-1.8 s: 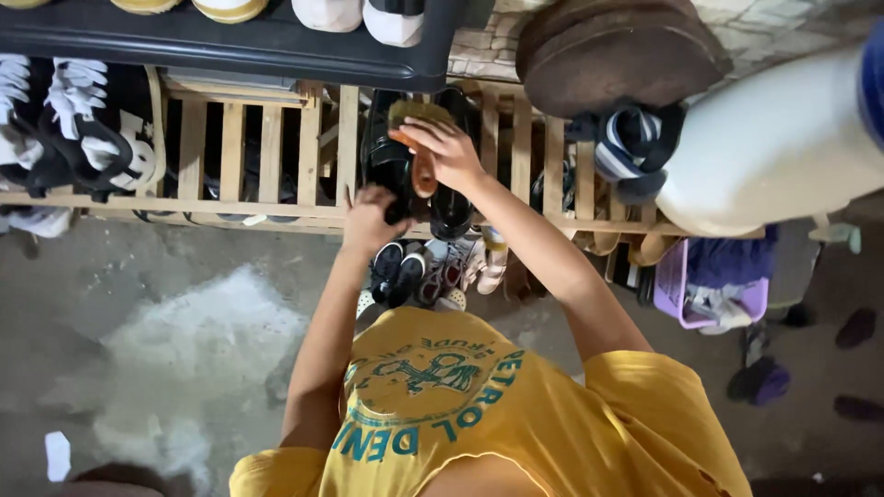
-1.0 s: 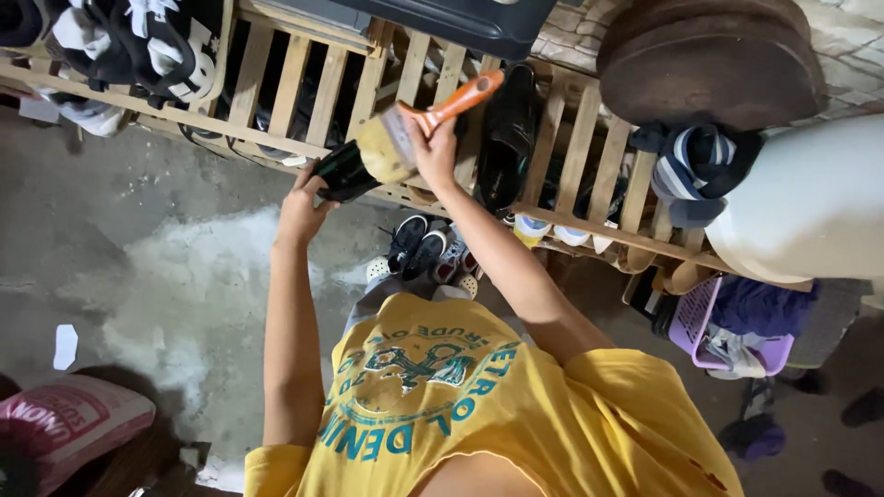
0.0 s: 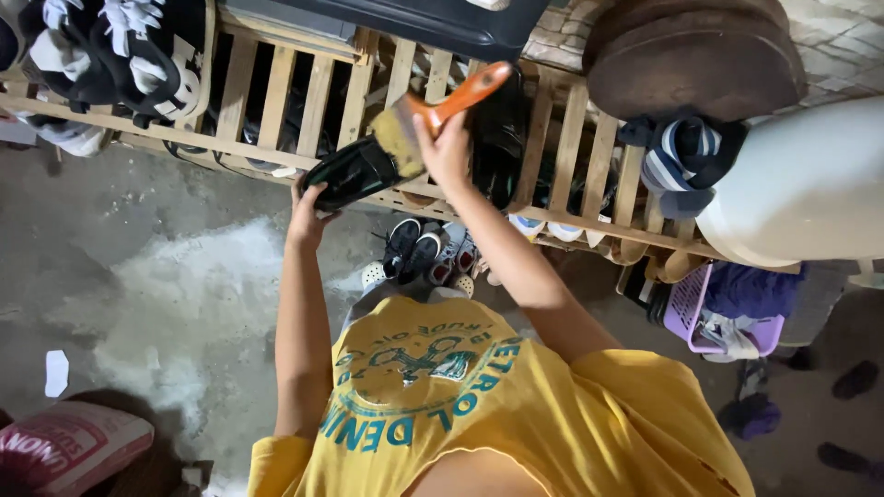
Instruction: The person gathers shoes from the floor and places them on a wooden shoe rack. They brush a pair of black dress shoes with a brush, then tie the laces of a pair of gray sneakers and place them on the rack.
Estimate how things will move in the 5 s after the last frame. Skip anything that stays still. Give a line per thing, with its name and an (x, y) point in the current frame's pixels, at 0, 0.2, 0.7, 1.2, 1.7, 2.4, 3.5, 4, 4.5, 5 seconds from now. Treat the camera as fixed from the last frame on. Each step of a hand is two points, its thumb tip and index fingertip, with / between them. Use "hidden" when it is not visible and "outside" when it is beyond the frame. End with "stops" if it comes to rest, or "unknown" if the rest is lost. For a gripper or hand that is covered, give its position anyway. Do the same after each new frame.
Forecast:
orange-handled paintbrush: (431, 120) (462, 121) (406, 133) (345, 158) (488, 143) (324, 165) (531, 150) (367, 171) (278, 170) (444, 156)
black leather dress shoe: (370, 164) (376, 164) (370, 174) (381, 172) (374, 176) (386, 181) (410, 185) (416, 182) (380, 190) (379, 191)
left hand: (326, 180)/(307, 173) (329, 194)/(312, 173) (338, 208)/(301, 170) (329, 220)/(261, 153) (337, 219)/(291, 161) (337, 223)/(307, 181) (377, 231)/(334, 175) (363, 229)/(333, 178) (283, 205)/(277, 182) (359, 231)/(319, 174)
right hand: (410, 120)/(440, 100) (443, 123)/(476, 108) (390, 135)/(411, 123) (323, 154)/(346, 142) (467, 136)/(497, 130) (300, 170)/(326, 157) (512, 148)/(547, 136) (366, 168)/(352, 156) (279, 182)/(293, 169) (425, 151)/(452, 138)

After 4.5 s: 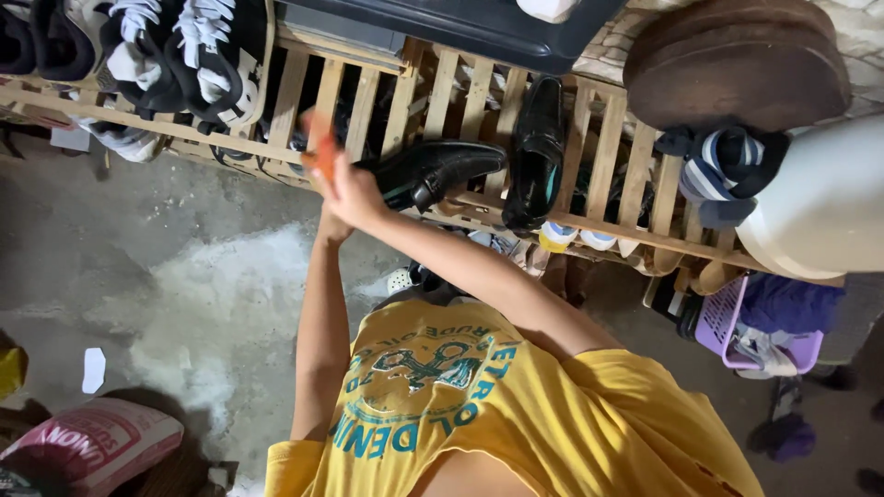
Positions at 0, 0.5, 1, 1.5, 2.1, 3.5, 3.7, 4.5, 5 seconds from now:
orange-handled paintbrush: (323, 152) (488, 138) (580, 124) (393, 163) (436, 144) (348, 169) (395, 152) (562, 121) (499, 121)
black leather dress shoe: (420, 174) (418, 176) (440, 171) (456, 167) (446, 171) (436, 172) (443, 166) (433, 158) (422, 162)
left hand: (327, 186)/(322, 164) (397, 214)/(360, 157) (400, 212)/(361, 157) (404, 218)/(377, 167) (397, 220)/(354, 162) (393, 216)/(361, 160) (393, 218)/(357, 158) (392, 208)/(366, 170) (396, 197)/(351, 166)
right hand: (324, 164)/(338, 151) (470, 133)/(496, 121) (544, 121)/(587, 113) (393, 167)/(385, 147) (414, 138)/(441, 127) (332, 175)/(350, 165) (381, 148)/(398, 138) (539, 118)/(568, 109) (473, 114)/(509, 99)

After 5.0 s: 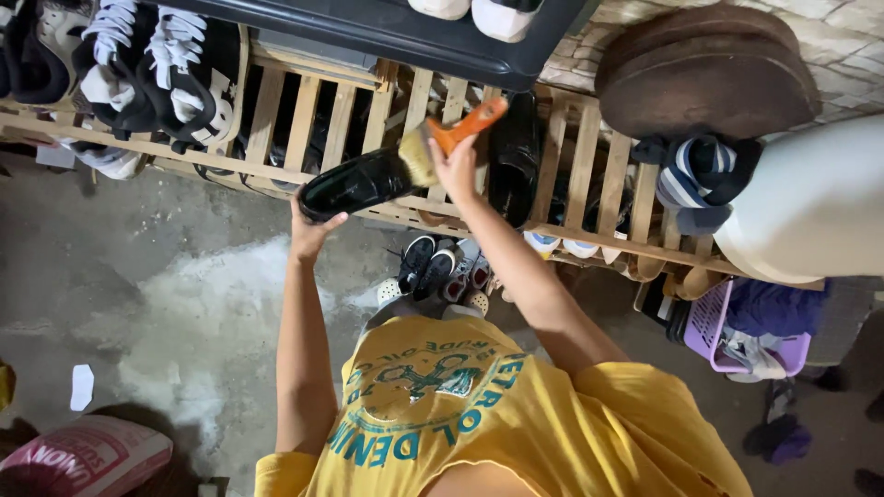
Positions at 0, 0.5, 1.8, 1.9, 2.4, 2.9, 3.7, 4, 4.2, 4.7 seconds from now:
orange-handled paintbrush: (447, 139) (441, 144) (457, 136) (468, 126) (373, 165) (371, 164) (383, 160) (320, 213) (341, 182) (438, 149)
black leather dress shoe: (376, 179) (374, 183) (360, 177) (359, 178) (352, 181) (374, 177) (356, 177) (373, 167) (397, 170) (360, 191)
left hand: (350, 213)/(305, 184) (357, 225)/(315, 192) (285, 171)/(287, 173) (283, 174)/(286, 180) (287, 170)/(288, 185) (301, 174)/(297, 186) (285, 169)/(300, 182) (296, 170)/(309, 177) (318, 176)/(327, 188) (289, 187)/(297, 199)
right hand: (422, 134)/(457, 119) (429, 149)/(439, 140) (433, 133)/(459, 122) (447, 127)/(472, 120) (354, 185)/(359, 177) (348, 161)/(367, 155) (370, 174)/(374, 172) (310, 225)/(330, 211) (311, 187)/(340, 177) (418, 149)/(446, 134)

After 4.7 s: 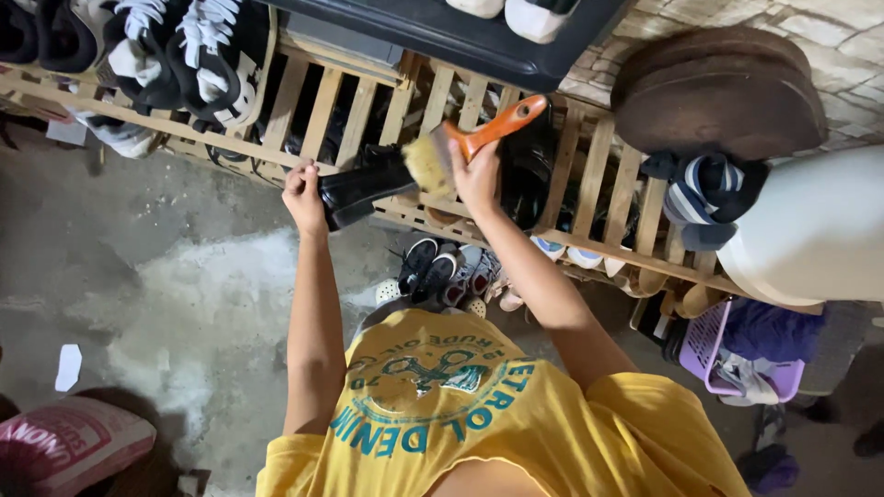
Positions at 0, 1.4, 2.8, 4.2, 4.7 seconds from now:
orange-handled paintbrush: (467, 144) (469, 148) (471, 149) (435, 145) (512, 142)
black leather dress shoe: (383, 179) (385, 184) (402, 186) (409, 194) (402, 184)
left hand: (314, 167)/(320, 179) (315, 175)/(308, 173) (369, 227)/(341, 166) (371, 228)/(351, 170) (355, 235)/(330, 180)
right hand: (447, 141)/(476, 131) (448, 143)/(477, 134) (444, 135)/(469, 135) (415, 141)/(444, 131) (495, 139)/(525, 131)

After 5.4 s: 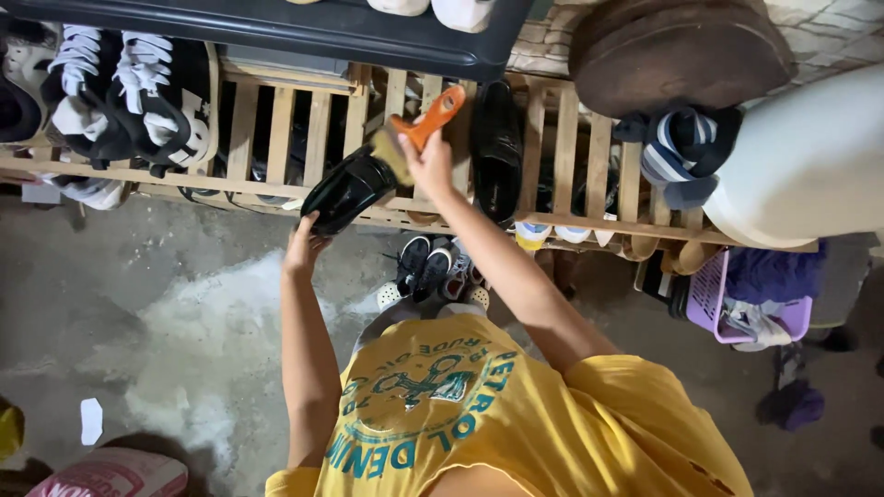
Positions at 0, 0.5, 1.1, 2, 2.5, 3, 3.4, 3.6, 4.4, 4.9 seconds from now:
orange-handled paintbrush: (416, 134) (441, 113) (423, 151) (387, 169) (410, 151) (519, 127) (519, 122) (473, 124) (422, 131) (381, 167)
black leather dress shoe: (359, 179) (369, 173) (289, 126) (283, 115) (210, 110) stops
black leather dress shoe: (496, 152) (496, 152) (496, 152) (496, 152) (496, 152) (453, 154) (422, 174) (386, 178) (363, 182) (346, 183)
left hand: (318, 209)/(309, 217) (318, 212)/(314, 223) (278, 190)/(283, 193) (281, 164)/(290, 168) (349, 156)/(312, 150) (465, 226)/(452, 211) (372, 225)/(357, 213) (342, 217)/(329, 208) (353, 218)/(311, 187) (353, 217)/(310, 185)
right hand: (389, 132)/(410, 135) (430, 114)/(444, 116) (430, 155)/(409, 151) (381, 175)/(367, 174) (397, 151)/(387, 147) (498, 125)/(508, 112) (499, 118)/(529, 103) (451, 123)/(480, 106) (406, 134)/(426, 142) (365, 168)/(382, 162)

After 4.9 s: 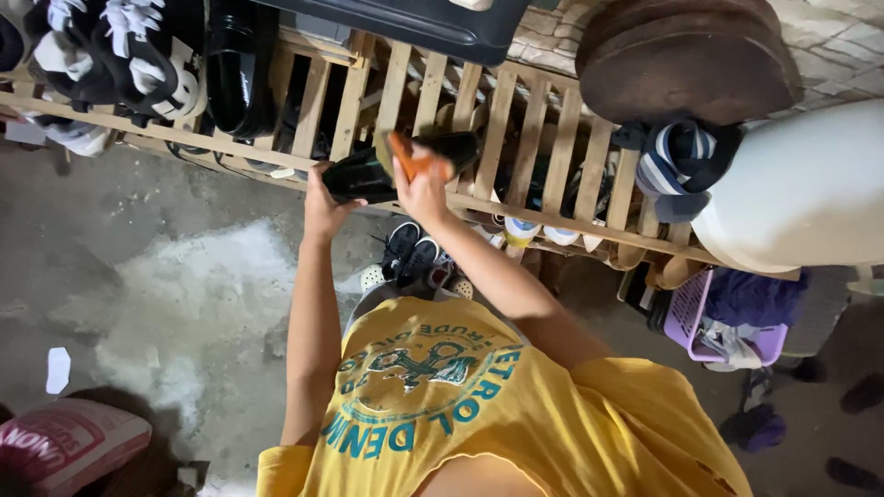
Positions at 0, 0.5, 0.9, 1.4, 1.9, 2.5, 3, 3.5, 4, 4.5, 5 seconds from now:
orange-handled paintbrush: (409, 159) (515, 151) (428, 160) (482, 157) (520, 102) (353, 163) (505, 152) (453, 152) (367, 162) (512, 126) (483, 153)
black leather dress shoe: (387, 168) (407, 169) (405, 169) (397, 165) (412, 164) (422, 171) (412, 181) (416, 191) (442, 181) (423, 180) (413, 180)
left hand: (372, 205)/(334, 166) (373, 204)/(336, 167) (372, 203)/(333, 167) (339, 177)/(318, 172) (350, 199)/(323, 153) (357, 213)/(329, 155) (360, 220)/(330, 158) (363, 224)/(333, 162) (372, 224)/(340, 171) (369, 212)/(333, 169) (373, 204)/(334, 185)
right hand: (393, 157)/(410, 154) (488, 144)/(521, 141) (412, 166)/(425, 163) (458, 152)/(480, 144) (499, 108)/(515, 102) (332, 164)/(355, 153) (486, 145)/(509, 138) (450, 161)/(461, 156) (346, 165)/(365, 151) (498, 119)/(531, 106) (470, 146)/(496, 140)

